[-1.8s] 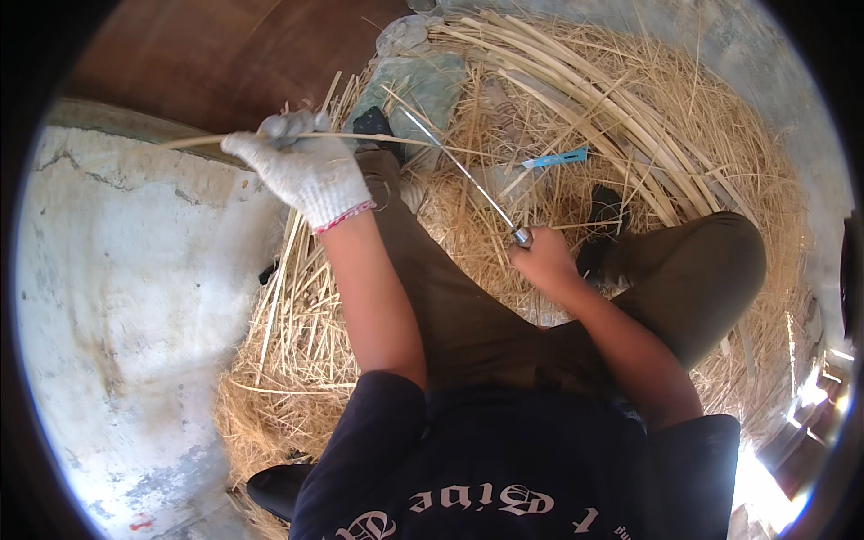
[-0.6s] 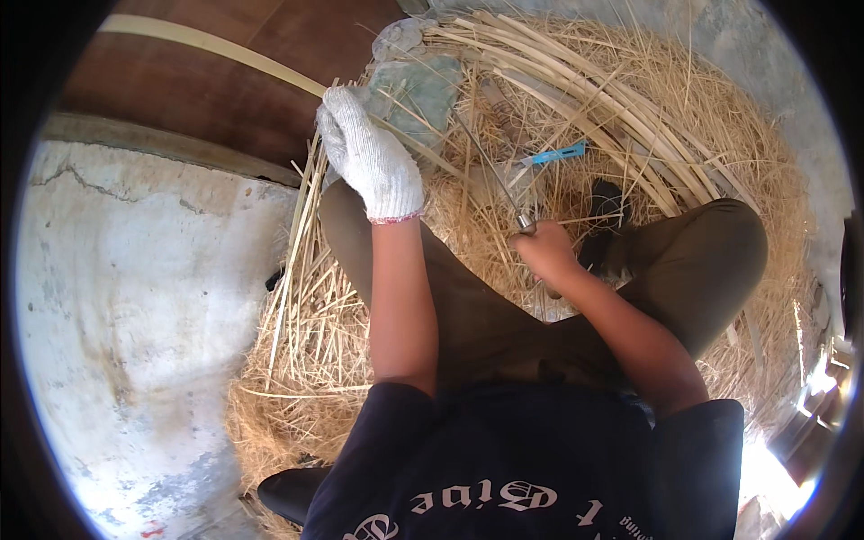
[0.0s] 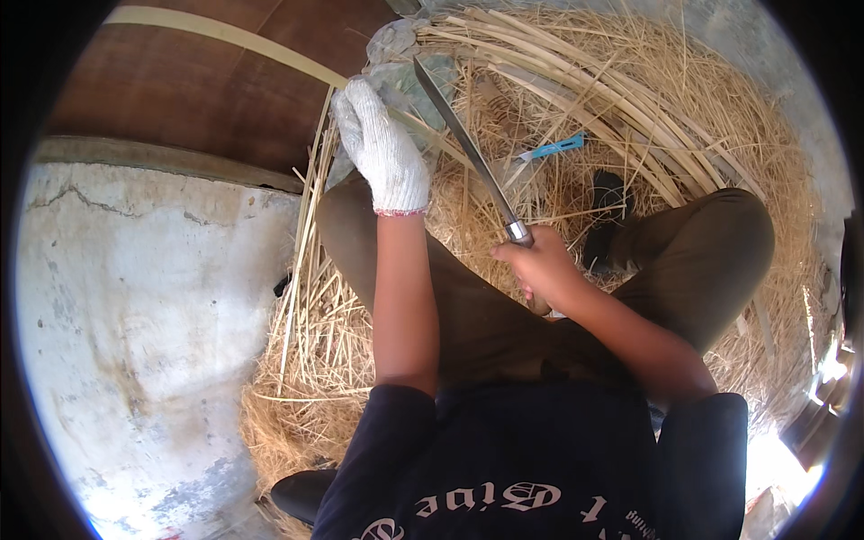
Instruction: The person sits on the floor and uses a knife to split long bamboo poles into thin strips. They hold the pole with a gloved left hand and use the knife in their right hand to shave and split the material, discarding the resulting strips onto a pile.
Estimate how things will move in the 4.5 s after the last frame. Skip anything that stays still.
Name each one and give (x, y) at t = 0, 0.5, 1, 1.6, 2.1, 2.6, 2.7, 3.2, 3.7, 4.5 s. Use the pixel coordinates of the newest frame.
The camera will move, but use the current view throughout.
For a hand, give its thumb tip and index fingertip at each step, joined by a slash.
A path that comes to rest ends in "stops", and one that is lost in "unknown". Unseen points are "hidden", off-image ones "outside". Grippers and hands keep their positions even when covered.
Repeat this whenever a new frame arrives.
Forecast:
long knife with wooden handle: (491, 186) (491, 183) (494, 192) (495, 198) (499, 186) (494, 186) (491, 195) (497, 187) (504, 200) (490, 201)
long flat bamboo strip: (333, 80) (358, 74) (352, 78) (345, 74) (342, 77) (348, 76) (340, 81) (347, 81) (346, 79) (357, 82)
left hand: (358, 87)/(374, 84) (383, 85)/(377, 83) (376, 89)/(369, 91) (370, 84)/(361, 86) (366, 88)/(359, 90) (363, 84)/(358, 86) (362, 87)/(359, 89) (363, 87)/(358, 89) (362, 89)/(358, 91) (377, 86)/(368, 92)
right hand: (499, 252)/(517, 264) (499, 255)/(521, 266) (505, 259)/(521, 270) (506, 263)/(519, 271) (513, 259)/(528, 268) (511, 261)/(532, 271) (513, 261)/(530, 270) (521, 255)/(533, 260) (518, 252)/(527, 262) (502, 259)/(513, 273)

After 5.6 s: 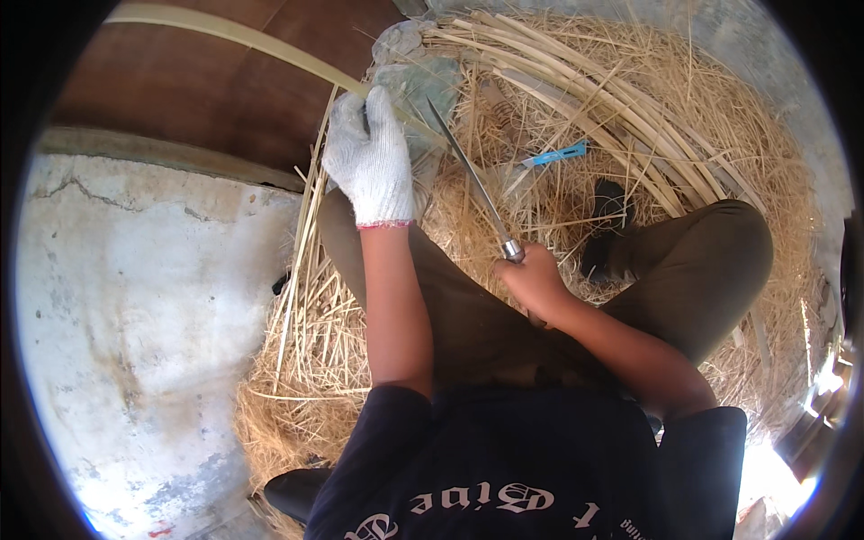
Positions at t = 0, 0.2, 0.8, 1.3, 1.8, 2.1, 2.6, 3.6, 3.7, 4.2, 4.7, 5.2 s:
long knife with wooden handle: (490, 211) (476, 209) (480, 218) (509, 212) (508, 232) (504, 212) (501, 197) (498, 205) (507, 186) (514, 181) (497, 207) (496, 206)
long flat bamboo strip: (351, 84) (339, 91) (315, 109) (330, 93) (321, 95) (323, 97) (352, 86) (353, 94) (359, 95) (364, 93) (361, 96) (356, 100)
left hand: (376, 92)/(372, 97) (371, 96)/(366, 112) (356, 107)/(350, 135) (370, 103)/(355, 84) (376, 103)/(362, 87) (378, 103)/(378, 103) (380, 99)/(375, 97) (373, 104)/(369, 102) (374, 103)/(365, 99) (377, 101)/(369, 101) (376, 105)/(360, 103) (369, 107)/(355, 108)
right hand: (498, 266)/(508, 280) (495, 273)/(506, 286) (488, 285)/(501, 291) (500, 267)/(522, 272) (498, 286)/(525, 286) (501, 279)/(522, 285) (505, 274)/(524, 283) (511, 270)/(525, 278) (512, 263)/(526, 272) (515, 267)/(528, 278) stops

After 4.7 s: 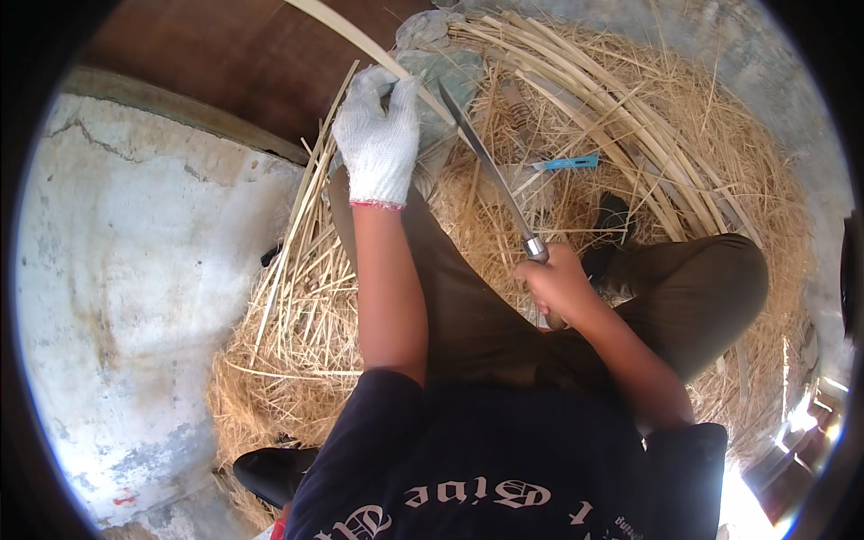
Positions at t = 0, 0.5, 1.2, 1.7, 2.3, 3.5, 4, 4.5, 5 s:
long knife with wooden handle: (510, 204) (509, 203) (516, 205) (510, 204) (508, 203) (515, 185) (510, 185) (513, 188) (527, 178)
long flat bamboo strip: (398, 70) (392, 74) (402, 68) (403, 69) (396, 72) (394, 72) (392, 73) (379, 78) (380, 75)
left hand: (412, 82)/(396, 77) (405, 83)/(389, 82) (416, 79)/(400, 76) (416, 78)/(398, 75) (412, 79)/(395, 76) (409, 79)/(390, 76) (406, 80)/(389, 78) (396, 80)/(378, 86) (395, 80)/(380, 81)
right hand: (520, 269)/(533, 280) (524, 268)/(536, 277) (518, 259)/(531, 268) (514, 265)/(526, 273) (518, 265)/(529, 278) (524, 247)/(535, 257) (518, 245)/(532, 257) (522, 247)/(534, 258) (525, 245)/(534, 259)

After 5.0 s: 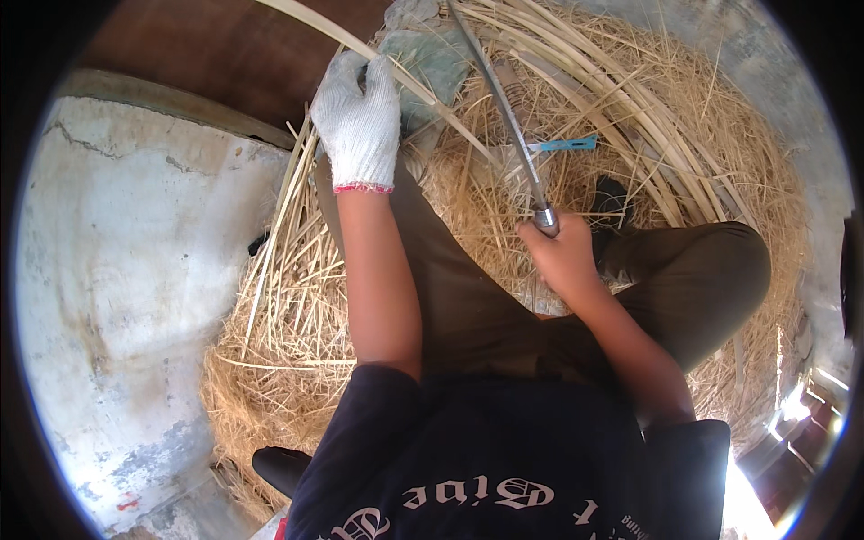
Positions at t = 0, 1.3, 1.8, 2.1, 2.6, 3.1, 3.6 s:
long knife with wooden handle: (525, 161) (516, 178) (511, 182) (520, 151) (537, 154) (517, 165) (523, 186)
long flat bamboo strip: (369, 53) (386, 52) (382, 53) (386, 48) (383, 49) (380, 51) (357, 51)

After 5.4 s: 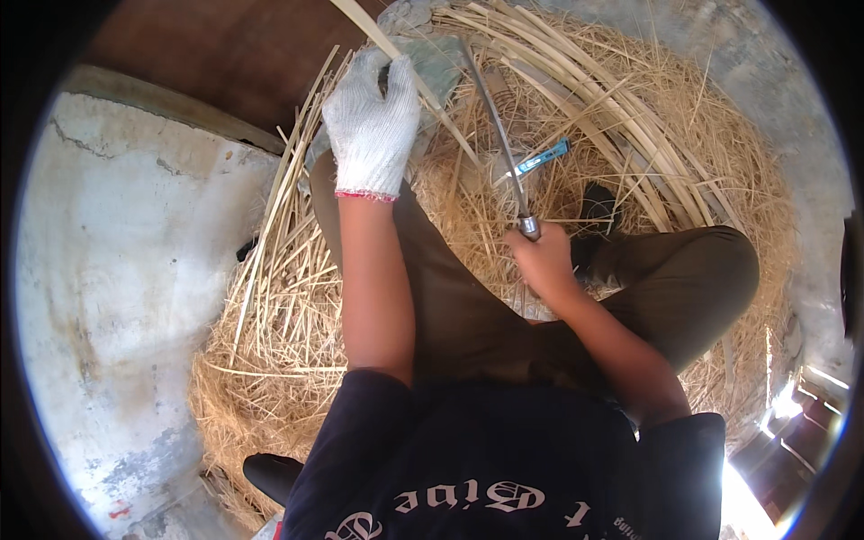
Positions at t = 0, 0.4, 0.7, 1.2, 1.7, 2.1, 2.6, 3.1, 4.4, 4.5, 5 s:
long knife with wooden handle: (513, 181) (505, 200) (507, 206) (510, 209) (506, 208) (487, 181) (501, 155) (512, 162) (784, 83) hidden hidden
long flat bamboo strip: (393, 53) (387, 52) (383, 51) (381, 57) (381, 58) (289, 75) (220, 175) (208, 238) (617, 113) (597, 97) (456, 57)
left hand: (404, 60)/(393, 57) (402, 60)/(389, 58) (400, 59)/(386, 55) (394, 61)/(381, 61) (392, 61)/(380, 59) (299, 72)/(298, 70) (132, 231)/(141, 213) (105, 346)/(109, 316) (612, 320)/(616, 297) (590, 401)/(614, 363) (429, 204)/(444, 218)
right hand: (509, 235)/(519, 254) (511, 252)/(519, 267) (513, 248)/(524, 259) (516, 250)/(520, 264) (515, 254)/(521, 266) (512, 235)/(517, 239) (524, 211)/(529, 217) (526, 208)/(533, 211) (728, 62)/(719, 82) (715, 26)/(712, 46) outside

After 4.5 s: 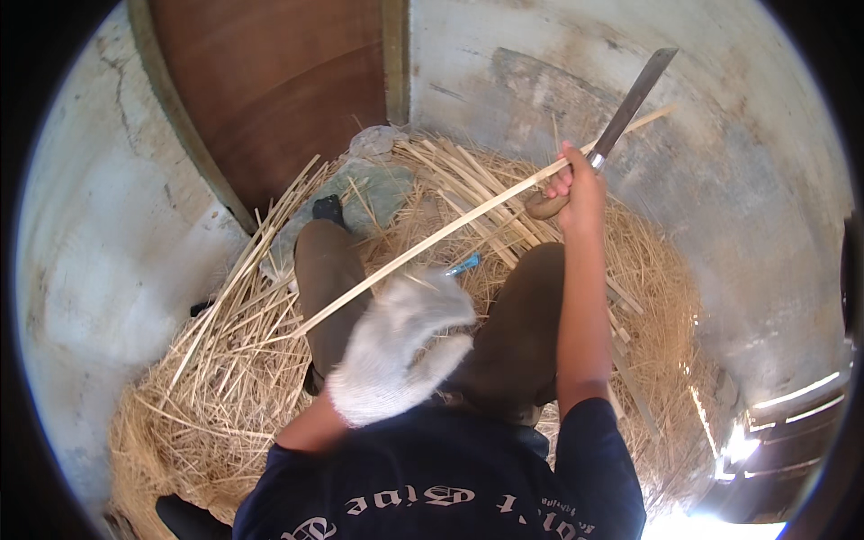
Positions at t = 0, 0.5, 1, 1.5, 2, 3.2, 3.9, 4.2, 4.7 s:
long knife with wooden handle: (610, 138) (530, 69) (379, 200) (422, 149) (444, 143) (432, 193) (403, 206) (454, 171) (438, 175)
long flat bamboo strip: (486, 207) (405, 178) (391, 158) (407, 175) (412, 179) (427, 163) (382, 168) (432, 178) (418, 203)
left hand: (467, 346)/(472, 309) (374, 266)/(382, 280) (380, 227)/(388, 239) (400, 239)/(406, 253) (397, 253)/(404, 265) (400, 282)/(409, 296) (368, 291)/(380, 309) (390, 296)/(401, 315) (395, 282)/(406, 298)
right hand: (566, 144)/(564, 158) (503, 101)/(517, 121) (430, 196)/(436, 190) (470, 174)/(476, 171) (481, 177)/(486, 173) (490, 180)/(499, 177) (452, 180)/(458, 178) (501, 184)/(505, 184) (487, 196)/(496, 193)

